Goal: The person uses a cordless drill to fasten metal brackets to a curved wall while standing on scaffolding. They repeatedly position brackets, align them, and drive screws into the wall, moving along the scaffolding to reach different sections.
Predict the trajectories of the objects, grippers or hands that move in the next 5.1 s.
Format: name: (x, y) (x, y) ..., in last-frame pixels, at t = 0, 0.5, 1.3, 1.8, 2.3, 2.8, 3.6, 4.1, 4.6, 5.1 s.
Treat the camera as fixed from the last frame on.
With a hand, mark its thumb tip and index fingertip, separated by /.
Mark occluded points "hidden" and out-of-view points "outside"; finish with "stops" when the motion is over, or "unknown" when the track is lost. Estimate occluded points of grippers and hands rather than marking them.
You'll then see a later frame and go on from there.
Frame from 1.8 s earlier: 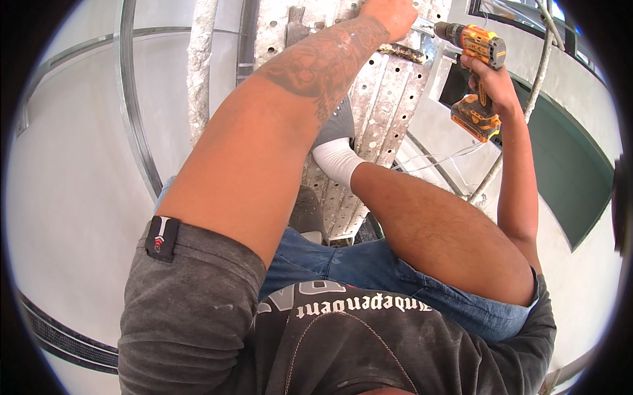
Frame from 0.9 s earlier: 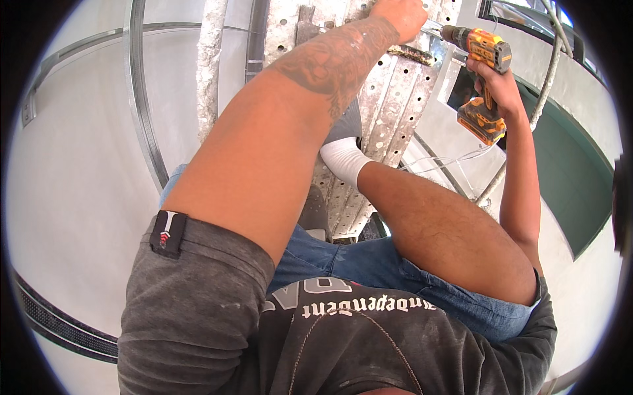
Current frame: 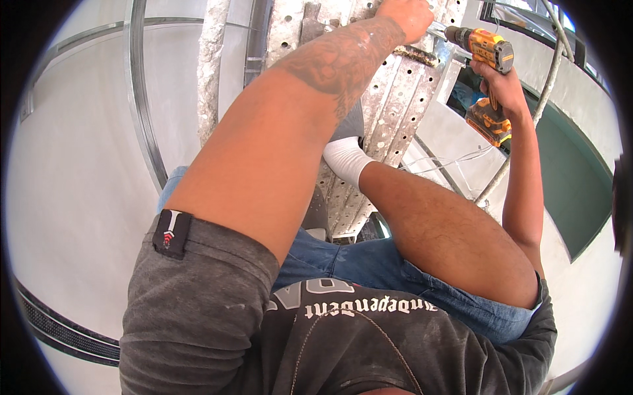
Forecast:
orange and black cordless drill: (489, 51) (494, 59) (497, 62) (497, 60) (499, 59) (496, 56) (494, 53) (516, 60) (489, 51) (510, 55)
L-shaped silver metal bracket: (436, 33) (441, 38) (447, 39) (446, 38) (447, 37) (448, 36) (447, 38) (395, 15) outside outside
left hand: (418, 19)/(417, 17) (422, 23)/(422, 23) (429, 23)/(428, 23) (429, 23)/(427, 22) (430, 22)/(429, 22) (431, 22)/(430, 22) (433, 23)/(431, 23) (409, 9)/(406, 4) (286, 19)/(260, 7) (261, 10)/(237, 1)
right hand: (474, 64)/(473, 61) (478, 70)/(478, 66) (481, 71)/(480, 69) (481, 70)/(480, 68) (483, 70)/(481, 68) (481, 67)/(482, 66) (480, 66)/(482, 65) (500, 69)/(502, 67) (471, 53)/(471, 53) (489, 56)/(487, 48)

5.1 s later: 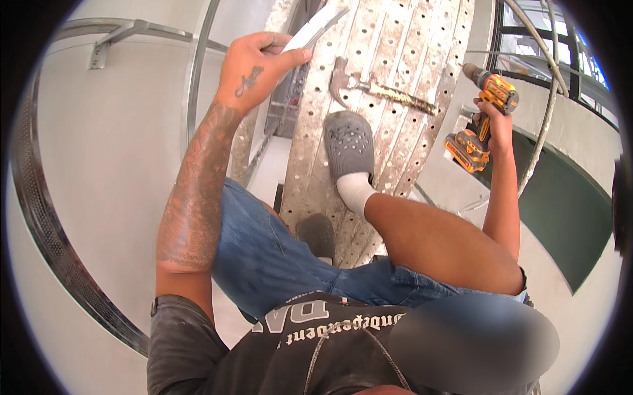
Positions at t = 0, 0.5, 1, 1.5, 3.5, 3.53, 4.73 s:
orange and black cordless drill: (496, 96) (444, 37) (424, 29) (420, 13) (397, 20) stops
L-shaped silver metal bracket: (315, 29) (308, 26) (273, 15) (242, 22) (202, 33) (206, 31) outside
paint-spattered claw hammer: (376, 90) (376, 90) (376, 90) (376, 90) (387, 94) (396, 95) outside
left hand: (308, 57)/(289, 46) (304, 53)/(289, 48) (281, 48)/(258, 42) (256, 55)/(233, 49) (208, 52)/(212, 48) (207, 57)/(210, 52) (428, 10)/(411, 15)
right hand: (480, 100)/(479, 93) (438, 52)/(448, 41) (425, 42)/(432, 33) (418, 25)/(425, 16) (399, 107)/(402, 89) (404, 109)/(407, 91) (462, 17)/(466, 8)

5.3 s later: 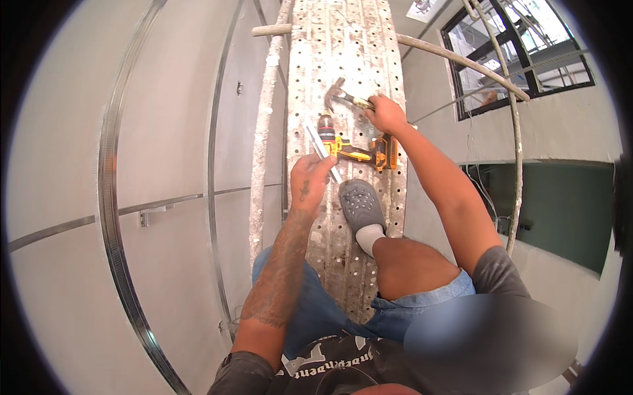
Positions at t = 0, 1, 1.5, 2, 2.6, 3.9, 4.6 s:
orange and black cordless drill: (341, 147) (341, 147) (340, 155) (358, 156) (403, 125) (505, 6) (506, 61)
L-shaped silver metal bracket: (320, 148) (294, 147) (316, 136) (334, 144) (345, 150) (276, 129) outside
left hand: (331, 157)/(326, 158) (308, 161)/(304, 160) (336, 147)/(312, 152) (349, 153)/(326, 157) (358, 168)/(324, 143) (474, 194)/(249, 101) outside
right hand: (366, 112)/(371, 105) (357, 77)/(362, 78) (362, 80)/(364, 81) (427, 198)/(430, 202) (421, 123)/(409, 122) (498, 234)/outside (481, 136)/(471, 76)

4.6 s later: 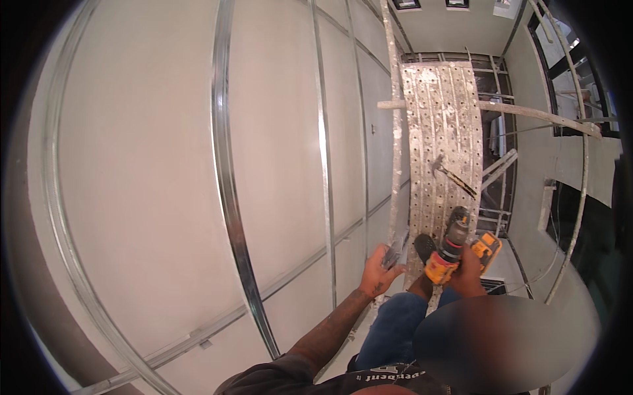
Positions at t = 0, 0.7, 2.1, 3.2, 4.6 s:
orange and black cordless drill: (448, 255) (504, 236) (496, 223) (517, 236) (531, 247)
L-shaped silver metal bracket: (396, 250) (353, 221) (180, 227) (178, 220) (244, 224)
left hand: (407, 267)/(393, 258) (349, 241)/(354, 241) (178, 227)/(190, 221) (177, 217)/(174, 212) (242, 213)/(247, 209)
right hand: (438, 267)/(450, 246) (494, 246)/(503, 219) (488, 247)/(493, 205) (508, 259)/(514, 219) (509, 272)/(524, 234)

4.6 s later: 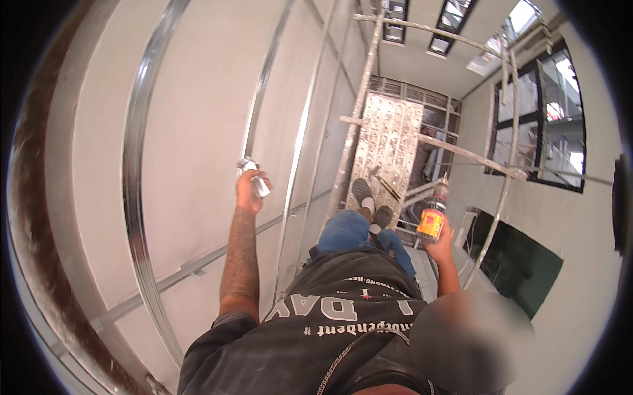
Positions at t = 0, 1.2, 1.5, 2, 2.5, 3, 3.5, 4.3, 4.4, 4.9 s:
orange and black cordless drill: (433, 217) (453, 192) (435, 153) (439, 91) (441, 67) (441, 60) (452, 65) (437, 54) (441, 60) (446, 74)
L-shaped silver metal bracket: (254, 178) (189, 84) (205, 47) (196, 51) (194, 50) (196, 56) (197, 59) (195, 61) (191, 55) outside
left hand: (256, 169)/(259, 167) (203, 82)/(192, 83) (218, 47)/(207, 47) (211, 46)/(199, 46) (210, 44)/(197, 44) (211, 49)/(197, 47) (210, 52)/(197, 51) (211, 53)/(199, 52) (210, 47)/(199, 48) outside
right hand: (421, 234)/(430, 212) (438, 200)/(450, 186) (423, 163)/(432, 148) (427, 101)/(436, 85) (429, 76)/(436, 62) (430, 70)/(435, 58) (439, 74)/(445, 61) (423, 64)/(432, 54) (426, 70)/(435, 61) (430, 84)/(442, 76)

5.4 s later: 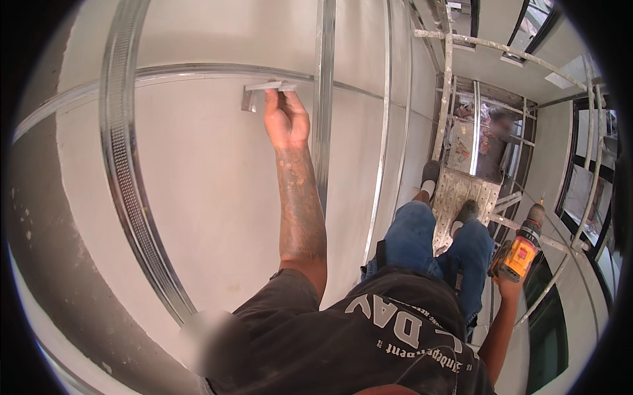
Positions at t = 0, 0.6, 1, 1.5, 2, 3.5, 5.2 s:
orange and black cordless drill: (521, 252) (508, 242) (497, 245) (484, 240) (371, 176) (348, 176) (328, 111)
L-shaped silver metal bracket: (265, 90) (256, 79) (259, 88) (257, 92) (269, 85) (267, 114) (266, 87)
left hand: (264, 89)/(272, 81) (256, 82)/(265, 72) (257, 90)/(263, 80) (254, 92)/(259, 83) (266, 88)/(270, 74) (261, 111)/(265, 96) (261, 121)/(265, 91)
right hand: (498, 265)/(518, 249) (485, 262)/(503, 242) (475, 262)/(494, 239) (466, 250)/(480, 227) (363, 218)/(352, 177) (339, 222)/(317, 192) (314, 158)/(307, 146)

